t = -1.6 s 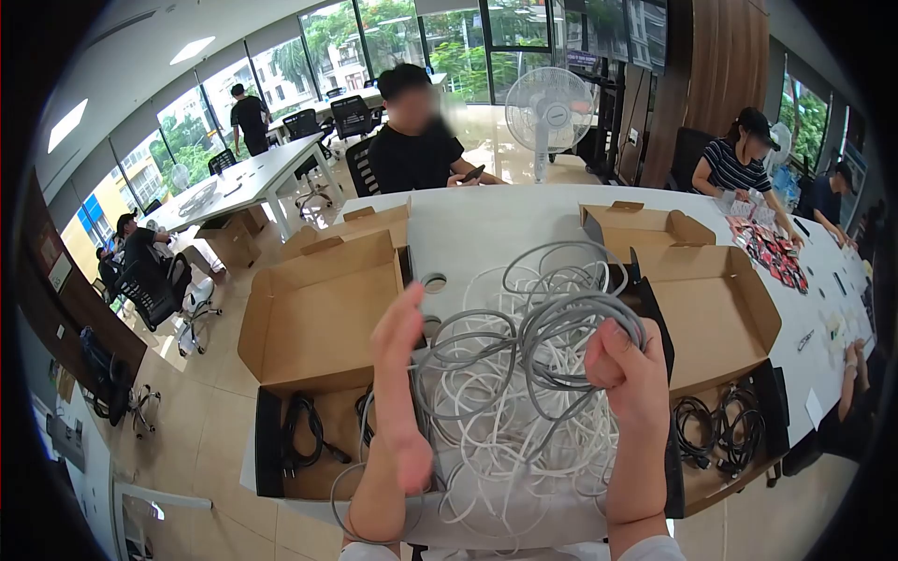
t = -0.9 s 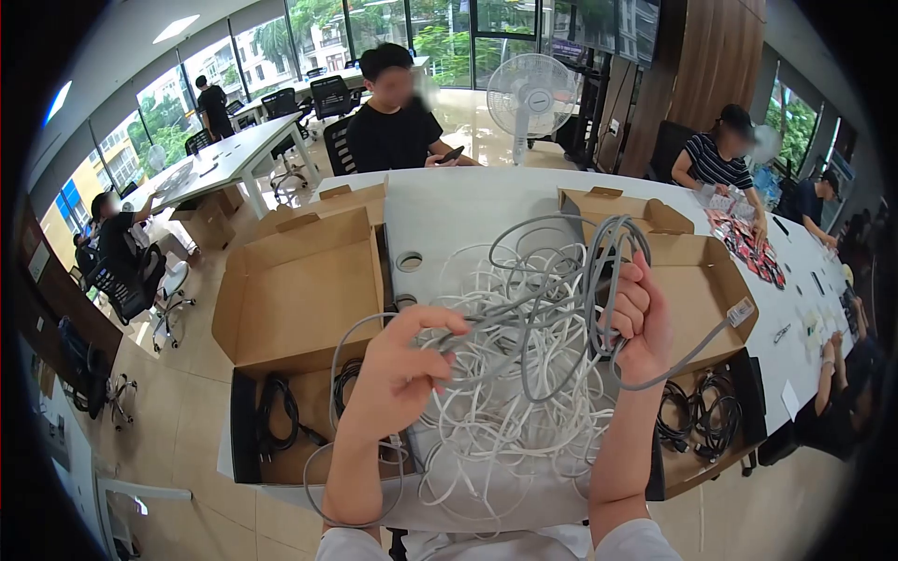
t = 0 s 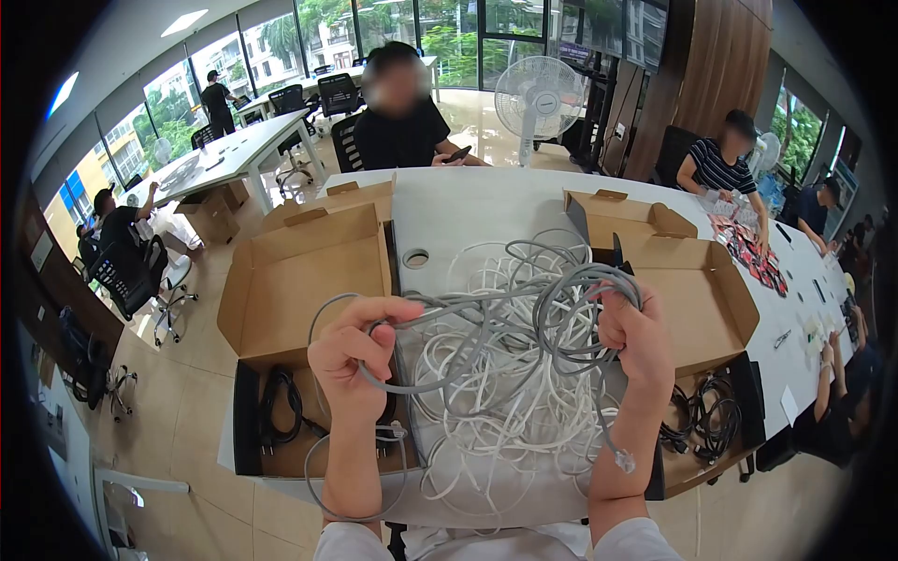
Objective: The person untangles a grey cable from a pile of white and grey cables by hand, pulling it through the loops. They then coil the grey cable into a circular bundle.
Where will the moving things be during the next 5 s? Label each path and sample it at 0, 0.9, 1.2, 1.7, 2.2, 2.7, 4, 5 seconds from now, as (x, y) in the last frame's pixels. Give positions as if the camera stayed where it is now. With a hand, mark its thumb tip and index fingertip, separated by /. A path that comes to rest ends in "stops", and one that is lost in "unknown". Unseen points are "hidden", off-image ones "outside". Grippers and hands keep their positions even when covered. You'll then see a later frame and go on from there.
grey ethernet cable: (547, 316) (530, 346) (514, 381) (495, 355) (433, 307) (429, 308) (421, 295) (408, 302)
left hand: (389, 325)/(389, 370) (492, 385)/(470, 294) (500, 406)/(505, 361) (440, 320)/(475, 353) (339, 288)/(369, 306) (347, 296)/(379, 312) (371, 290)/(397, 309) (321, 287)/(338, 309)
right hand: (607, 285)/(594, 296) (565, 350)/(544, 323) (546, 383)/(518, 356) (513, 344)/(513, 320) (527, 334)/(508, 297) (482, 376)/(470, 355) (457, 398)/(442, 374) (531, 308)/(519, 294)

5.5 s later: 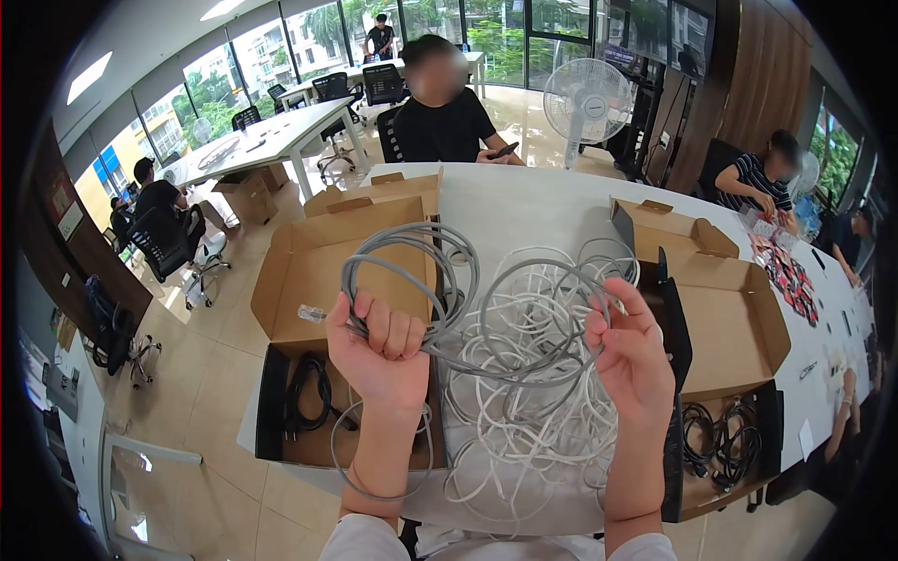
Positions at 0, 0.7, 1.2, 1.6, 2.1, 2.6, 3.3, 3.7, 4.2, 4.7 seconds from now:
grey ethernet cable: (442, 297) (430, 295) (465, 303) (453, 302) (393, 297) (401, 297) (398, 300) (359, 295) (369, 295) (368, 292)
left hand: (341, 293)/(361, 318) (333, 287)/(347, 314) (351, 290)/(366, 317) (341, 304)/(365, 328) (295, 310)/(323, 330) (306, 306)/(334, 326) (313, 310)/(338, 332) (266, 323)/(298, 338) (269, 318)/(298, 339) (276, 319)/(308, 339)
right hand: (608, 339)/(610, 288) (700, 308)/(678, 286) (778, 318)/(782, 307) (698, 291)/(732, 259) (711, 288)/(707, 267) (704, 293)/(701, 266) (530, 368)/(550, 378) (771, 313)/(759, 304) (792, 320)/(784, 302) (704, 285)/(687, 277)

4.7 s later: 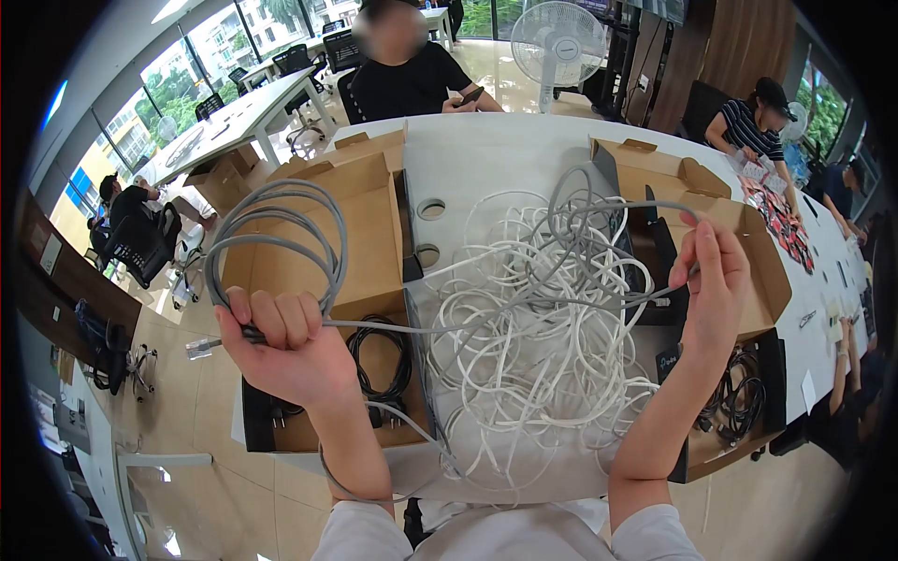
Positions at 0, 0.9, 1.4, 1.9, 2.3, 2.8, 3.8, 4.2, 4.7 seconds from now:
grey ethernet cable: (292, 264) (316, 259) (326, 257) (452, 272) (475, 282) (487, 298) (508, 294) stops
left hand: (213, 310)/(249, 326) (233, 304)/(266, 318) (245, 296)/(274, 314) (360, 251)/(373, 280) (386, 251)/(401, 286) (408, 258)/(419, 301) (464, 275)/(463, 320) (465, 277)/(461, 322) (470, 280)/(467, 326)
right hand: (705, 224)/(684, 214) (496, 375)/(493, 354) (545, 270)/(527, 249) (572, 268)/(564, 252) (566, 274)/(564, 251) (573, 262)/(564, 248) (549, 293)/(562, 264) (525, 298)/(560, 264) (531, 286)/(558, 251)

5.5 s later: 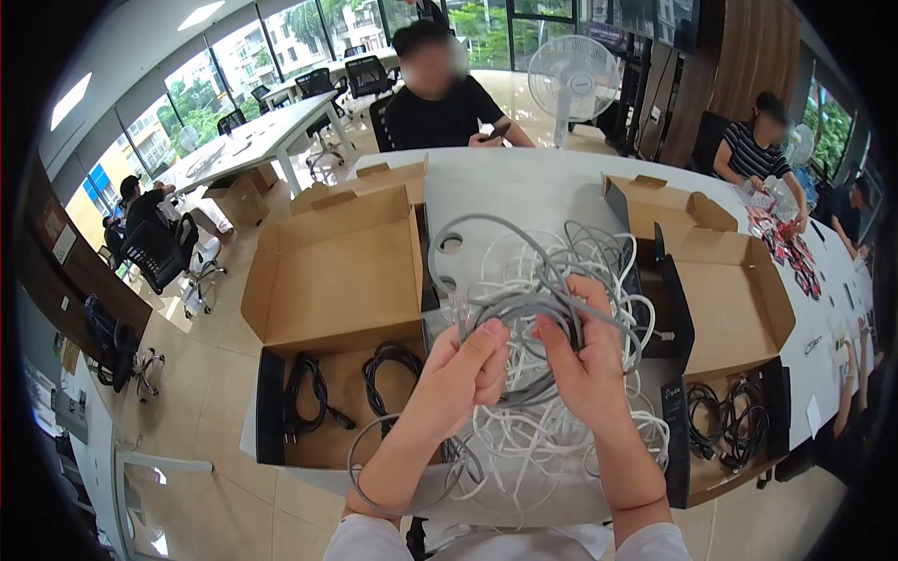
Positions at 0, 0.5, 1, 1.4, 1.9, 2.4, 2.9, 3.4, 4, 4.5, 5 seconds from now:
grey ethernet cable: (522, 325) (523, 329) (523, 327) (521, 329) (519, 332) (519, 334) (507, 330) (403, 299) (369, 299) (363, 298) (344, 293)
left hand: (489, 318)/(485, 359) (490, 316)/(491, 350) (490, 318)/(487, 357) (489, 317)/(486, 356) (494, 321)/(487, 358) (494, 321)/(484, 356) (475, 318)/(474, 345) (350, 297)/(362, 324) (294, 309)/(324, 340) (283, 322)/(320, 339) (267, 337)/(306, 349)
right hand: (546, 319)/(557, 294) (545, 317)/(555, 289) (545, 323)/(554, 295) (539, 325)/(549, 296) (535, 326)/(550, 301) (535, 329)/(547, 297) (537, 347)/(574, 268) (603, 286)/(590, 251) (594, 289)/(586, 259) (554, 318)/(558, 282) (592, 378)/(622, 323)

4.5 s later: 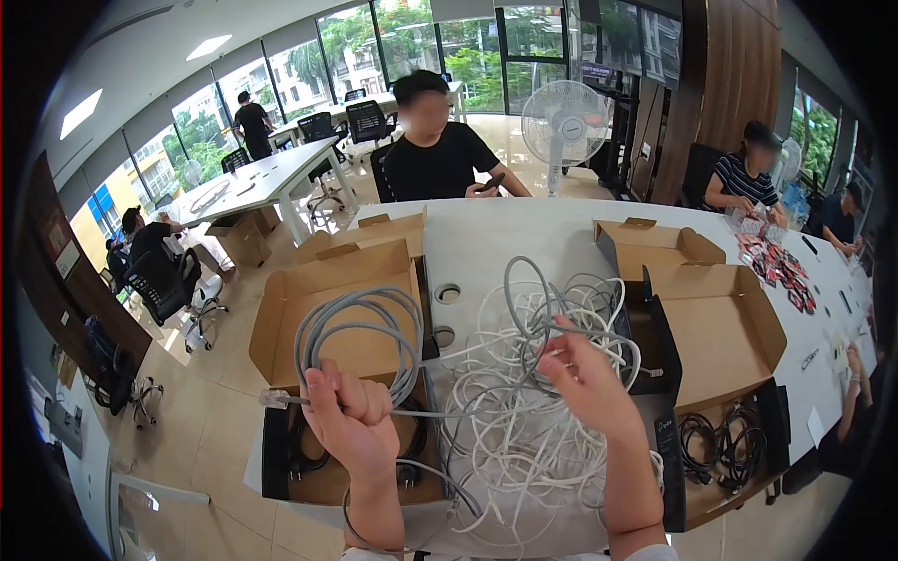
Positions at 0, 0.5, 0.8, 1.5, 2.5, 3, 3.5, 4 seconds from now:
grey ethernet cable: (372, 351) (358, 348) (359, 351) (538, 388) (474, 362) (427, 358) (447, 360) (476, 364)
left hand: (304, 371)/(336, 386) (289, 383)/(324, 394) (290, 395)/(324, 404) (529, 411)/(515, 413) (385, 347)/(413, 375) (344, 340)/(370, 382) (361, 341)/(382, 381) (402, 343)/(417, 387)
right hand: (543, 365)/(547, 332) (575, 417)/(600, 368) (596, 388)/(607, 367) (548, 446)/(537, 411) (519, 409)/(577, 331) (535, 372)/(568, 316) (550, 367)/(577, 322) (526, 403)/(520, 351)

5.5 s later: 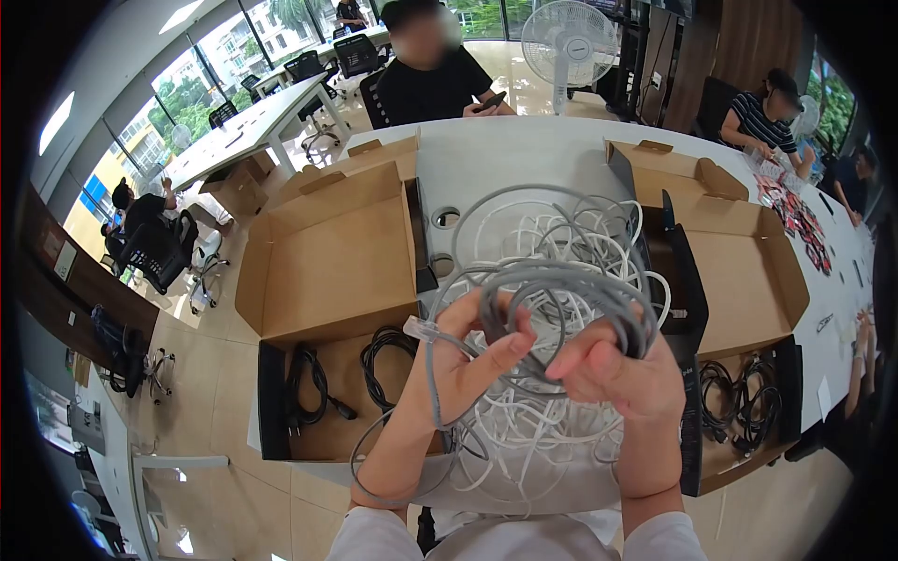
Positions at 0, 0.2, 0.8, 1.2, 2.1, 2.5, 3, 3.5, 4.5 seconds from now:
grey ethernet cable: (558, 309) (611, 277) (700, 261) (694, 244) (804, 240) (681, 285) (567, 330) (549, 314) (542, 348)
left hand: (527, 341)/(522, 315) (543, 382)/(531, 282) (545, 423)/(568, 363) (526, 349)/(530, 340) (255, 364)/(293, 362) (517, 418)/(431, 244) (510, 365)/(502, 288) (496, 337)/(530, 305) (490, 370)/(503, 394)
right hand: (602, 354)/(555, 369) (669, 322)/(605, 318) (739, 322)/(680, 296) (738, 290)/(690, 270) (802, 268)/(783, 244) (759, 314)/(703, 335) (638, 341)/(590, 379) (571, 291)/(599, 226) (566, 322)/(552, 294)

